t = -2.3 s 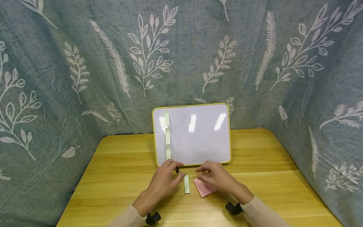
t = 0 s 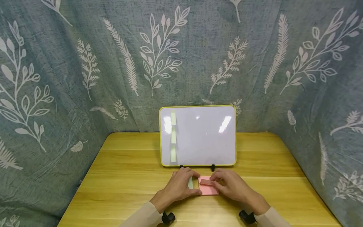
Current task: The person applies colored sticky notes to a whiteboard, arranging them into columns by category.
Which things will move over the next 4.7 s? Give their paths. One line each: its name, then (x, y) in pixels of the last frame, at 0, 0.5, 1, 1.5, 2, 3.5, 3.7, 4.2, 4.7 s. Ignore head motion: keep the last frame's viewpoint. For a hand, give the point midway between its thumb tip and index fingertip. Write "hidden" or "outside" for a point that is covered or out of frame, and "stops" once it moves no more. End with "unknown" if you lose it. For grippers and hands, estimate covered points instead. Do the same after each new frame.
pink sticky note: (208, 182) (207, 181) (207, 180) (208, 178) (209, 175) (213, 163) (215, 159) (211, 158) (206, 160)
left hand: (204, 183) (204, 183) (204, 182) (204, 182) (204, 182) (204, 181) (204, 181) (203, 179) (198, 161)
right hand: (213, 180) (214, 179) (214, 177) (215, 174) (215, 170) (221, 159) (222, 156) (219, 155) (215, 157)

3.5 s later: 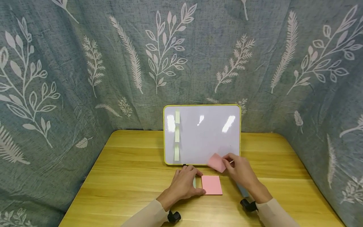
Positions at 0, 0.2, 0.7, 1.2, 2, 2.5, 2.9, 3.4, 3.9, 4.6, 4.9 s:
pink sticky note: (217, 163) (218, 159) (215, 157) (209, 159) (202, 161) (201, 159) (199, 159) (200, 159) (202, 159) (202, 151) (204, 143)
left hand: (207, 181) (207, 181) (206, 178) (201, 161) (202, 156) (200, 156) (199, 159) (199, 159) (200, 160) (197, 152) (194, 142)
right hand: (225, 159) (226, 156) (223, 155) (219, 157) (210, 158) (210, 157) (211, 157) (211, 162) (212, 161) (214, 153) (215, 145)

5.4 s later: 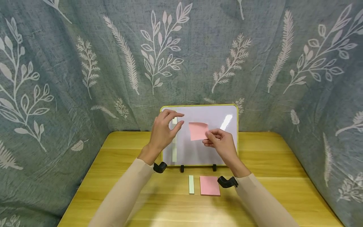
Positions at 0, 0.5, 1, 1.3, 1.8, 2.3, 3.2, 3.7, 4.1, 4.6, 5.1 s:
pink sticky note: (199, 131) (196, 123) (195, 118) stops
left hand: (188, 119) (189, 109) (190, 106) stops
right hand: (209, 133) (206, 124) (205, 119) (205, 119) (206, 120) (205, 120) (203, 111) (197, 108) (198, 106) (203, 106) (209, 105)

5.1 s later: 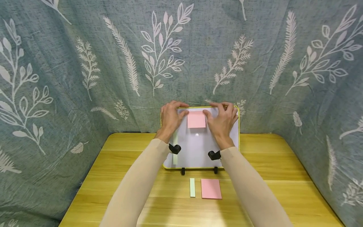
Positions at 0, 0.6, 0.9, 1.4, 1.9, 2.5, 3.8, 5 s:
left hand: (193, 109) (192, 109) (189, 110) (190, 117) (196, 133) (198, 150) (207, 184) (207, 186)
right hand: (210, 107) (212, 108) (214, 111) (215, 119) (216, 131) (215, 151) (215, 177) (213, 189)

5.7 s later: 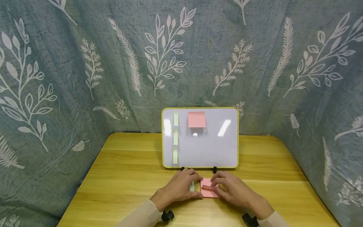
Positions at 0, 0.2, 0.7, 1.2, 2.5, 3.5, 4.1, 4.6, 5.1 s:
pink sticky note: (209, 185) (209, 184) (209, 183) (210, 181) (217, 170) (207, 164) (204, 158) stops
left hand: (207, 185) (207, 184) (207, 183) (207, 184) (207, 188) (208, 159) (205, 157) (203, 156) (202, 157)
right hand: (215, 185) (216, 184) (217, 183) (218, 179) (225, 166) (217, 163) (213, 159) stops

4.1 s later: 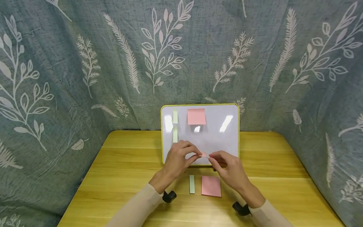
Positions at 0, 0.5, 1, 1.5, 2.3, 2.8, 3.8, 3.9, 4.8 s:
pink sticky note: (204, 156) (203, 154) (203, 153) (203, 149) (197, 137) stops
left hand: (205, 155) (203, 154) (201, 155) (198, 147) (192, 131) (192, 129) stops
right hand: (213, 157) (212, 155) (212, 155) (214, 150) (207, 137) (206, 137) (207, 138) (207, 138) (201, 131)

